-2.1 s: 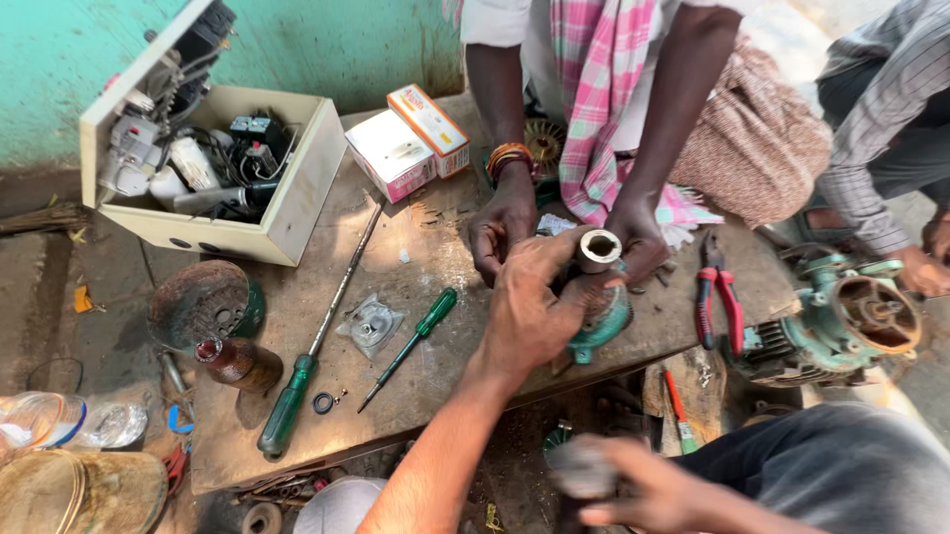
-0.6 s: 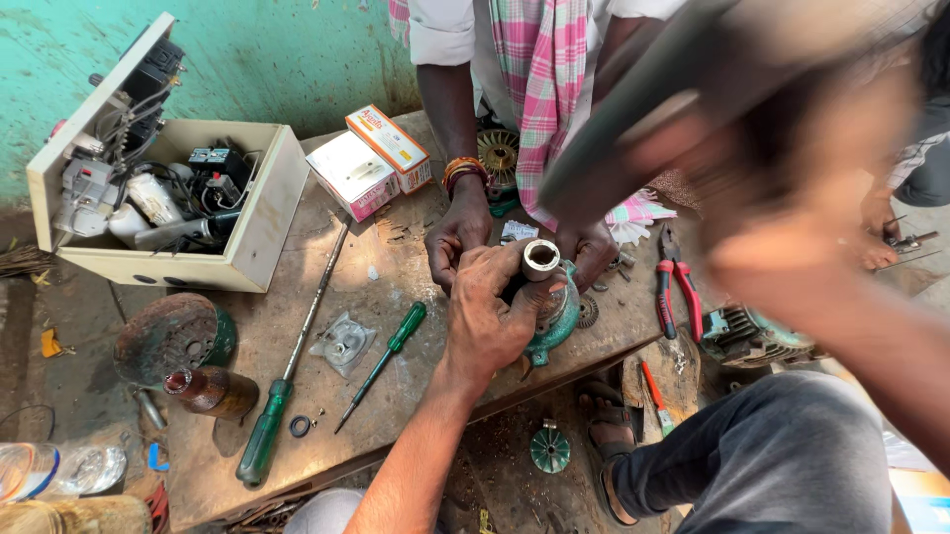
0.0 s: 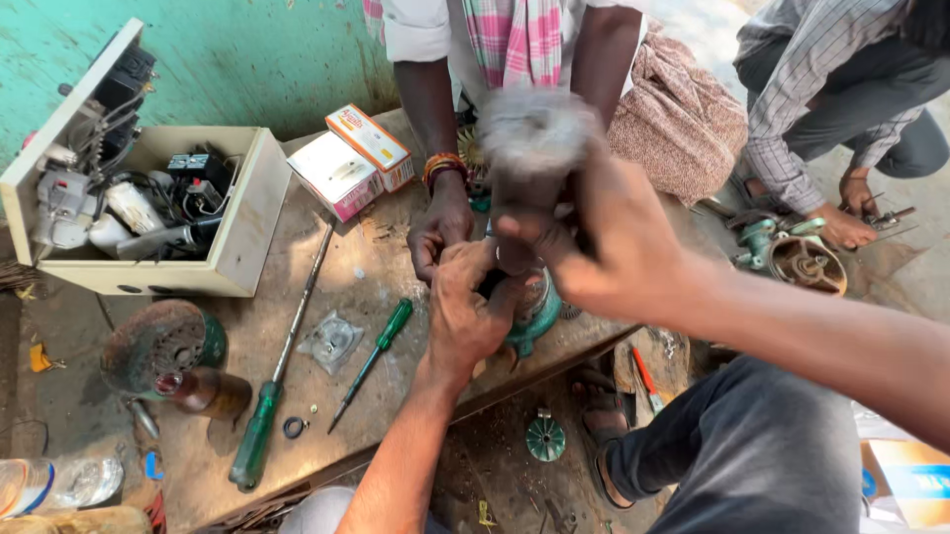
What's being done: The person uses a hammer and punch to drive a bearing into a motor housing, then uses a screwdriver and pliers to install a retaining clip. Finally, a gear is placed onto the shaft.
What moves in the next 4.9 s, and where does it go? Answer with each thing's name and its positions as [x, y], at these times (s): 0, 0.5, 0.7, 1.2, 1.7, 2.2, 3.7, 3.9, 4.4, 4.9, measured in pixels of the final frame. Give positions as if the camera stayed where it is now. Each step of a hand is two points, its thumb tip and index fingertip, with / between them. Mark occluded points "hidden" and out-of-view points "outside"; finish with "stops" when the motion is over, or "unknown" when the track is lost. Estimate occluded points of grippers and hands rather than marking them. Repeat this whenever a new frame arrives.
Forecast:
heavy steel bar used as a hammer: [530, 171] [608, 108] [524, 188] [565, 192] [725, 226] [714, 244] stops
steel socket used as a punch: [502, 255] [517, 259] [517, 262] [517, 267] [517, 267] [439, 250] [415, 388] [413, 396] [396, 385] [392, 387]
left hand: [528, 281]/[523, 267] [528, 275]/[527, 263] [529, 280]/[522, 255] [527, 283]/[525, 254] [535, 287]/[535, 265] [447, 249]/[445, 233] [416, 412]/[408, 403] [408, 409]/[402, 399] [390, 399]/[391, 376] [401, 388]/[386, 373]
right hand: [516, 201]/[536, 101] [547, 227]/[529, 180] [496, 219]/[511, 124] [545, 239]/[573, 141] [708, 214]/[757, 198] [699, 250]/[736, 234] [572, 297]/[576, 281] [555, 288]/[559, 276] [542, 301]/[544, 295] [564, 287]/[559, 271]

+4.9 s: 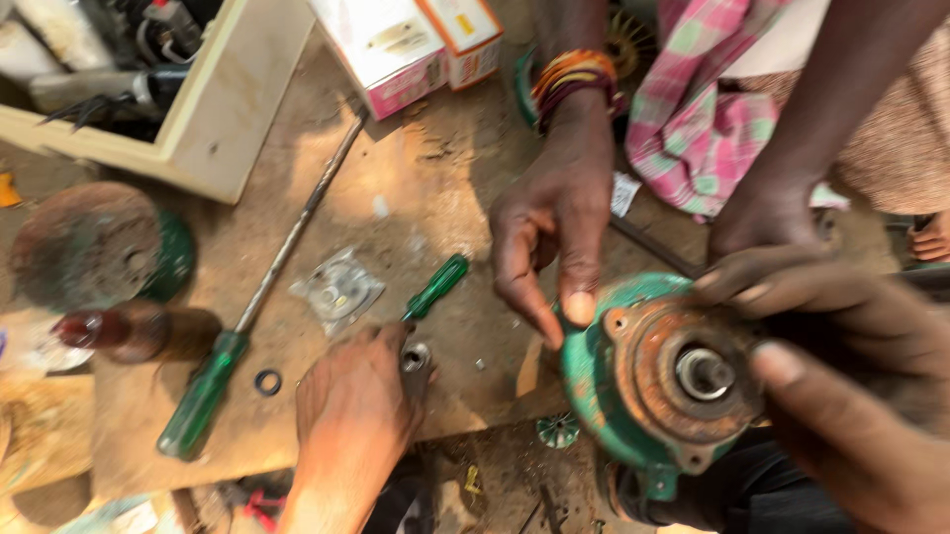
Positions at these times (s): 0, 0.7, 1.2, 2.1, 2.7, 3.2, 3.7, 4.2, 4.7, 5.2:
steel socket used as a punch: [414, 360] [395, 351] [395, 344] hidden hidden hidden hidden hidden hidden hidden
left hand: [427, 367]/[410, 338] [455, 388]/[468, 360] [454, 371]/[464, 343] [646, 372]/[653, 338] [659, 373]/[651, 355] [668, 367]/[643, 369] [650, 377]/[636, 348] [650, 365]/[629, 352] [648, 369]/[639, 352] [637, 365]/[628, 353]
right hand: [772, 355]/[762, 314] [857, 324]/[913, 275] [808, 342]/[876, 286] [698, 381]/[720, 274] [697, 387]/[704, 296] [692, 387]/[680, 323] [692, 384]/[681, 318] [693, 387]/[683, 314] [693, 389]/[688, 319] [697, 390]/[692, 319]

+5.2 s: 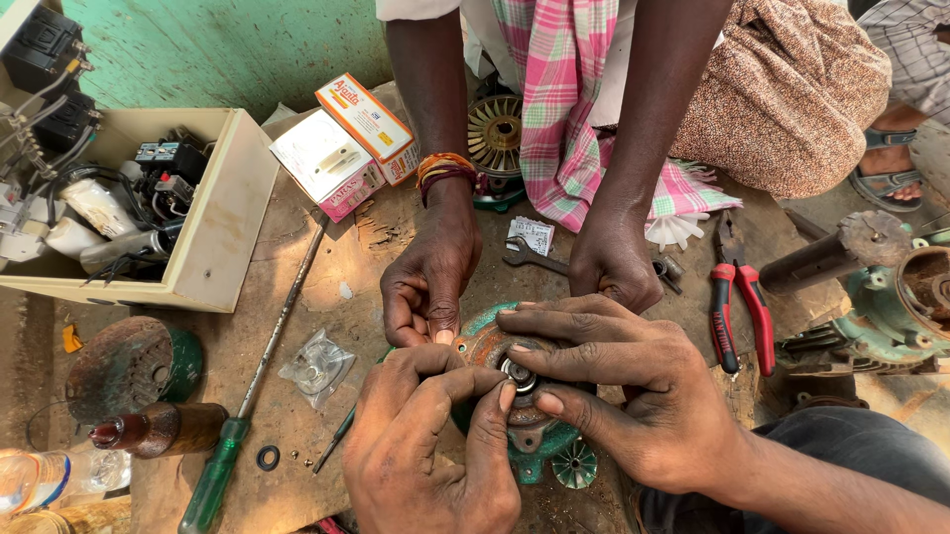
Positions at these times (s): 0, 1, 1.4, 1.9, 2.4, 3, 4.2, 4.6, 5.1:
small green-handled screwdriver: [344, 426] [344, 426] [344, 426] [344, 426] [344, 426] hidden [151, 439] outside outside
left hand: [498, 395]/[488, 387] [513, 400]/[496, 384] [511, 402]/[500, 388] [511, 403]/[502, 405] [513, 401]/[505, 391] [481, 385]/[465, 344] [272, 415]/[249, 385] [337, 533]/outside outside
right hand: [540, 407]/[514, 352] [541, 405]/[515, 355] [543, 407]/[517, 357] [544, 409]/[517, 358] [541, 400]/[521, 358] [523, 387]/[521, 371] [519, 380]/[520, 363] [518, 377]/[518, 354] [522, 383]/[520, 366]

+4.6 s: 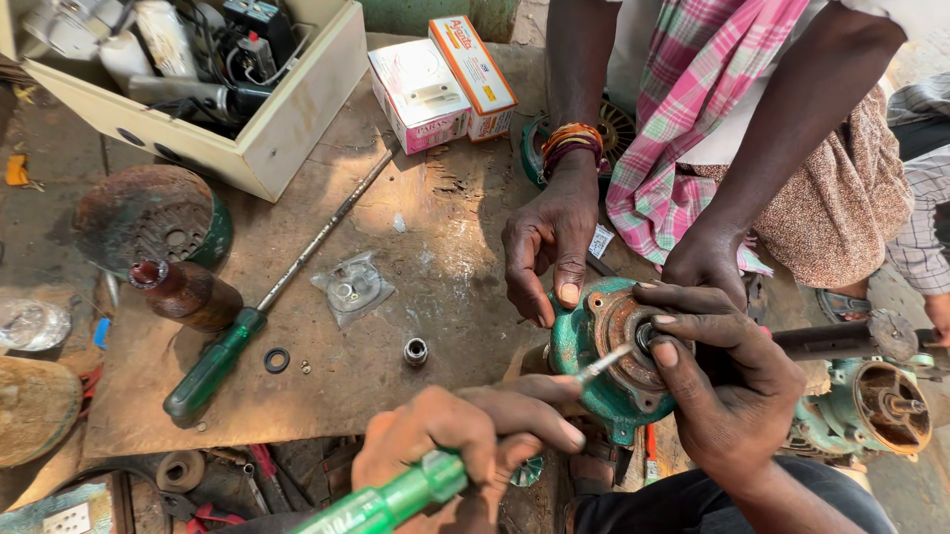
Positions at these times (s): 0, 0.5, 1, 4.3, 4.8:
small green-handled screwdriver: [445, 475] [510, 430] [520, 419] hidden hidden
left hand: [531, 430]/[493, 448] [540, 440]/[488, 464] [527, 458]/[477, 466] unknown
right hand: [660, 343]/[664, 323] [658, 350]/[658, 334] [673, 353]/[658, 333] [651, 408]/[658, 388] [629, 408]/[620, 367]

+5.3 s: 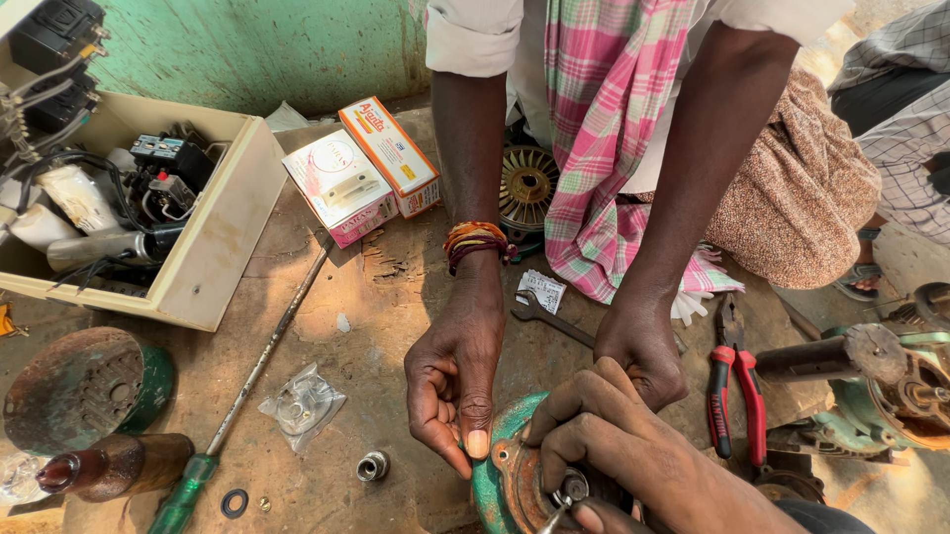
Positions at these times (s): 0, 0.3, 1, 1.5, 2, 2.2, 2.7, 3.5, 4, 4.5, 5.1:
small green-handled screwdriver: [554, 519] [551, 517] [549, 521] outside outside outside outside [350, 470] [483, 490] [492, 491] [477, 466]
small metal retaining clip: hidden hidden hidden hidden hidden hidden hidden [649, 454] [643, 489] [637, 521] [807, 415]
left hand: [361, 529]/outside [360, 529]/outside [348, 530]/outside [303, 532]/outside [282, 533]/outside outside [271, 523]/outside [436, 461]/[437, 499] [517, 507]/[512, 461] [559, 527]/[528, 462] [555, 512]/[505, 530]
right hand: [566, 523]/[560, 480] [561, 512]/[553, 474] [567, 502]/[568, 477] [570, 512]/[593, 477] [564, 505]/[598, 481] [559, 504]/[591, 477] [572, 511]/[582, 482] [658, 469]/[664, 447] outside/[687, 507] outside/[652, 520] [800, 449]/[815, 426]

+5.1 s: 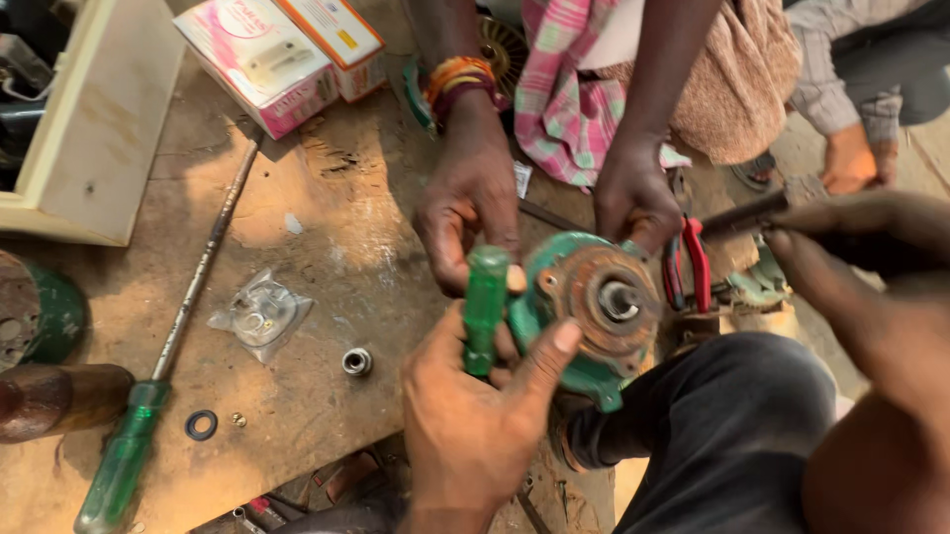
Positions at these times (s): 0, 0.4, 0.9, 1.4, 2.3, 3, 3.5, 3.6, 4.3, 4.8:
small green-handled screwdriver: [482, 314] [442, 313] [406, 289] [465, 292] [471, 320] [469, 323] [552, 363] [554, 361] [634, 351] [641, 359]
small metal retaining clip: [766, 225] hidden hidden hidden [605, 306] [604, 310] hidden hidden hidden hidden
left hand: [569, 334]/[514, 370] [522, 325]/[482, 331] [462, 322]/[438, 295] [528, 322]/[493, 311] [561, 333]/[515, 332] [561, 335]/[524, 318] [598, 346]/[584, 324] [597, 349]/[585, 328] [595, 375]/[607, 326] [624, 377]/[637, 326]
right hand: [762, 254]/[771, 235] [630, 262]/[633, 249] [615, 271]/[623, 265] [702, 282]/[712, 262] [633, 340]/[626, 297] [629, 340]/[622, 309] [615, 340]/[621, 324] [615, 342]/[620, 324] [635, 336]/[613, 272] [644, 336]/[618, 272]

